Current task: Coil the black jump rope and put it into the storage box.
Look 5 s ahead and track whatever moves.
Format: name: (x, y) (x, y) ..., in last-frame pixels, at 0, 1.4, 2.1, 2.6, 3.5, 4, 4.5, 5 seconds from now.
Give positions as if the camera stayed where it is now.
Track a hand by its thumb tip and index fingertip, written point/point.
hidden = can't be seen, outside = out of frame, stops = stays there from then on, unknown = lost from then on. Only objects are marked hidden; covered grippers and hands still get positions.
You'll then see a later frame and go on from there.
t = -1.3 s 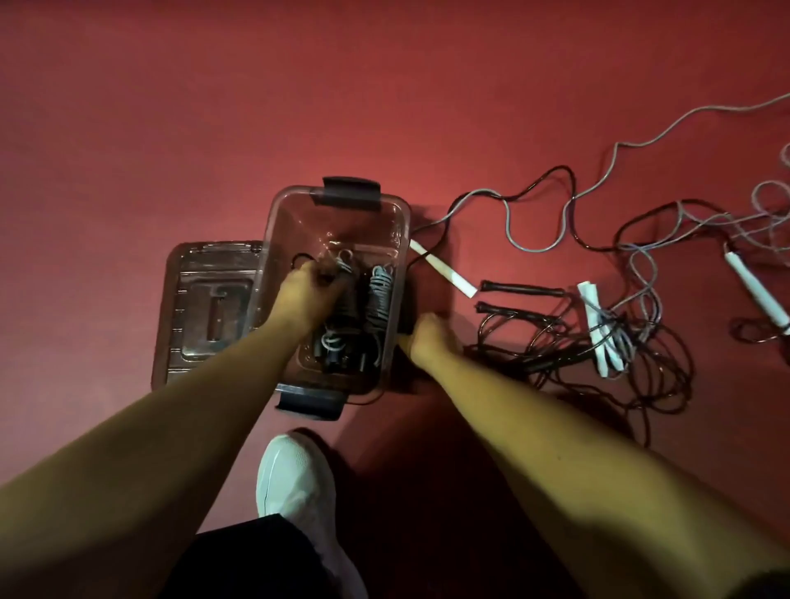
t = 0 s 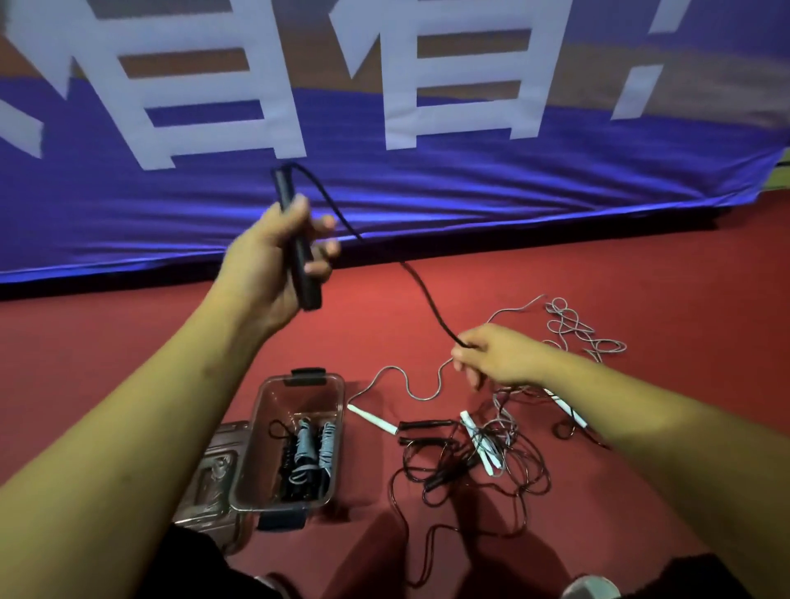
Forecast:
black jump rope with thick black handles: (302, 253) (291, 241) (299, 241) (367, 273) (288, 241) (347, 256) (395, 281) (330, 270)
left hand: (314, 207)/(310, 216) (319, 234)/(319, 248) (326, 246)/(326, 254) (394, 279)/(390, 298) (315, 240)/(305, 259) (374, 251)/(360, 267) (406, 286)/(407, 306) (354, 276)/(350, 281)
right hand: (452, 351)/(459, 371) (459, 336)/(470, 351) (452, 333)/(462, 346) (402, 296)/(418, 310) (460, 326)/(478, 341) (407, 298)/(422, 316) (397, 304)/(406, 320) (419, 324)/(436, 349)

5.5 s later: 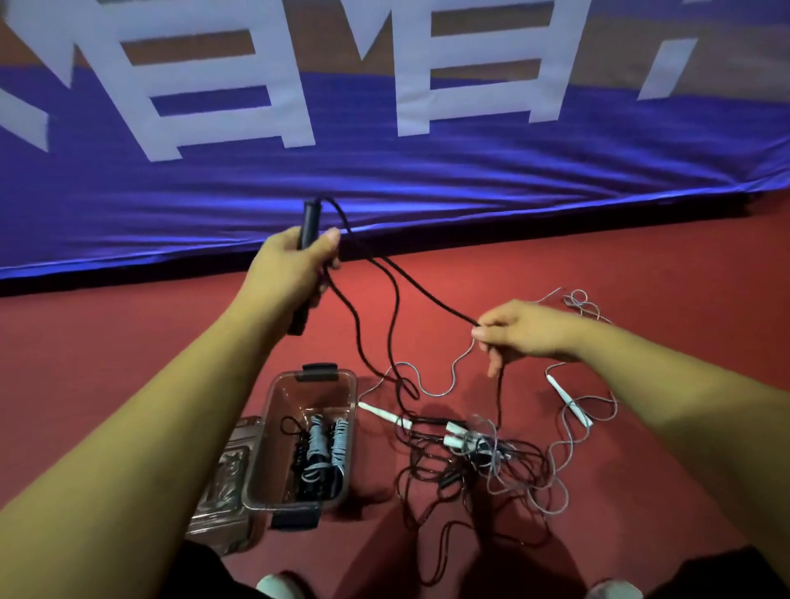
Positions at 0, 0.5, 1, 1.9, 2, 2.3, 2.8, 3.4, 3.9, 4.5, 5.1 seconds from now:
black jump rope with thick black handles: (309, 235) (387, 270) (335, 236) (301, 236) (281, 242) (353, 258) (329, 246) (404, 353) (398, 360) (404, 333) (414, 326)
left hand: (337, 234)/(334, 251) (411, 273)/(404, 294) (355, 250)/(344, 208) (335, 236)/(328, 244) (311, 239)/(305, 247) (378, 267)/(384, 259) (350, 251)/(353, 256) (442, 318)/(454, 330) (447, 332)/(458, 346) (429, 350)/(414, 353) (425, 355)/(440, 369)
right hand: (472, 330)/(485, 348) (418, 279)/(428, 300) (417, 284)/(425, 304) (465, 323)/(482, 335) (482, 324)/(496, 338) (422, 303)/(429, 324) (454, 326)/(464, 346) (431, 279)/(444, 288) (420, 271)/(432, 311) (423, 295)/(445, 322) (451, 268)/(458, 293)

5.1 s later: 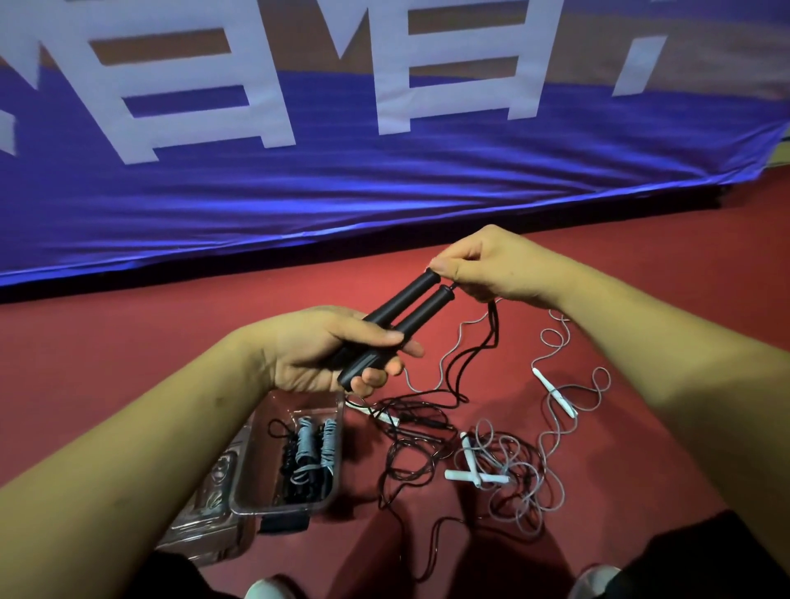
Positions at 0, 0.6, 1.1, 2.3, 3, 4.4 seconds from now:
black jump rope with thick black handles: (395, 321) (330, 228) (300, 242) (348, 292) (411, 362) (409, 415)
left hand: (405, 349)/(423, 363) (361, 252)/(361, 252) (308, 225)/(310, 226) (357, 314)/(351, 305) (410, 401)/(405, 383) (379, 425)/(382, 417)
right hand: (431, 262)/(439, 287) (425, 240)/(424, 276) (359, 300)/(351, 319) (426, 287)/(430, 290) (435, 288)/(428, 287) (427, 278)/(432, 300)

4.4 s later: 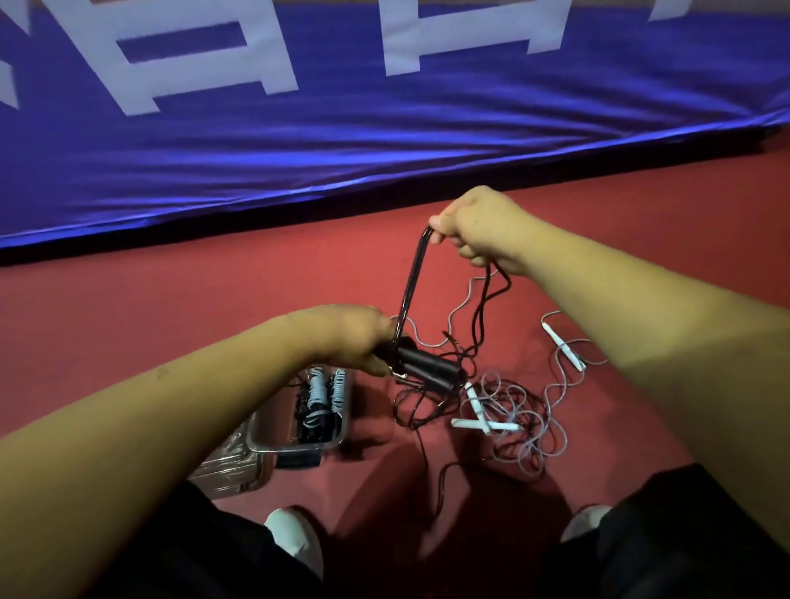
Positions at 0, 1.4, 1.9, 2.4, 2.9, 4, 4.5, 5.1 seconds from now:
black jump rope with thick black handles: (410, 358) (358, 289) (402, 306) (380, 240) (346, 245) (365, 224) (342, 259) (396, 267)
left hand: (380, 368)/(384, 361) (356, 309)/(364, 279) (412, 334)/(407, 319) (394, 250)/(396, 236) (345, 271)/(334, 241) (375, 242)/(367, 228) (343, 279)/(339, 251) (417, 288)/(401, 288)
right hand: (429, 221)/(433, 243) (365, 270)/(377, 284) (400, 253)/(414, 245) (405, 267)/(404, 283) (377, 300)/(393, 308) (393, 264)/(397, 300) (370, 284)/(389, 291) (426, 259)/(411, 263)

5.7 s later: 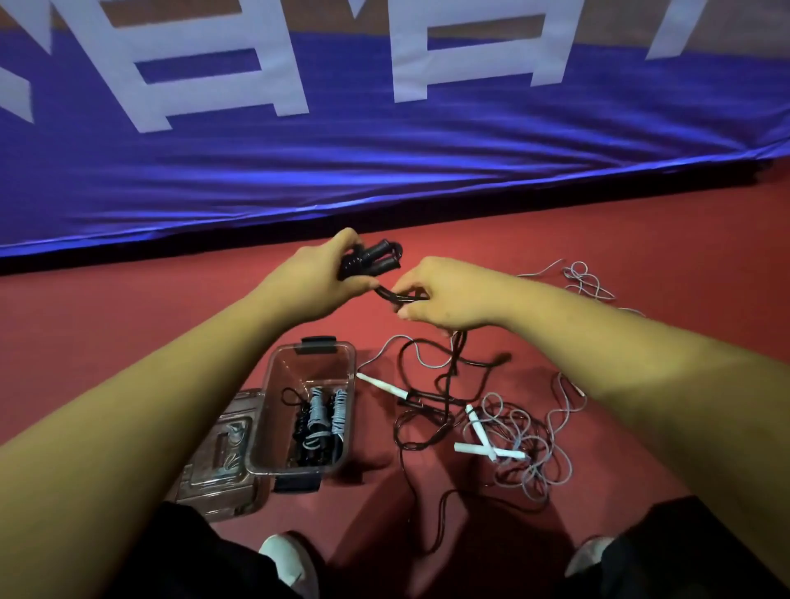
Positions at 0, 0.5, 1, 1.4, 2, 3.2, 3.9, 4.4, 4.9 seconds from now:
black jump rope with thick black handles: (360, 263) (395, 310) (381, 267) (327, 214) (259, 258) (413, 293) (231, 284) (387, 401) (430, 278)
left hand: (377, 282)/(360, 257) (422, 332)/(412, 309) (405, 286)/(413, 249) (353, 219)/(338, 207) (272, 280)/(250, 257) (450, 311)/(429, 244) (252, 301)/(233, 282) (396, 444)/(379, 404) (471, 296)/(447, 307)
right hand: (397, 308)/(402, 312) (395, 290)/(407, 281) (407, 284)/(406, 298) (385, 283)/(385, 297) (392, 311)/(408, 332) (468, 302)/(469, 311) (379, 355)/(393, 365) (416, 235)/(415, 255) (460, 319)/(459, 329)

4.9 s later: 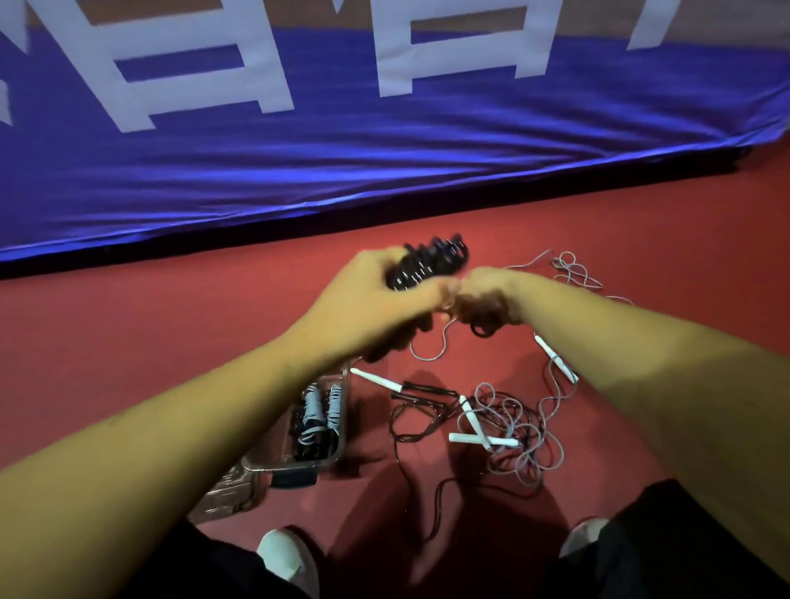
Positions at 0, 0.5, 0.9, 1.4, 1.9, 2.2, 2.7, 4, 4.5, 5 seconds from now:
black jump rope with thick black handles: (417, 269) (294, 246) (333, 291) (380, 265) (334, 251) (347, 264) (357, 303) (347, 272) (347, 283) (349, 292)
left hand: (455, 284)/(432, 295) (316, 266)/(300, 232) (323, 301)/(332, 272) (409, 297)/(394, 292) (363, 265)/(356, 267) (365, 287)/(345, 272) (368, 329)/(350, 307) (370, 220)/(372, 229) (362, 217)/(392, 215) (372, 236)/(394, 244)
right hand: (449, 309)/(448, 320) (378, 313)/(398, 331) (353, 306)/(381, 328) (407, 245)/(430, 264) (380, 268)/(400, 286) (385, 277)/(390, 281) (361, 303)/(373, 286) (390, 187)/(364, 197) (388, 194)/(379, 199) (382, 225)/(385, 231)

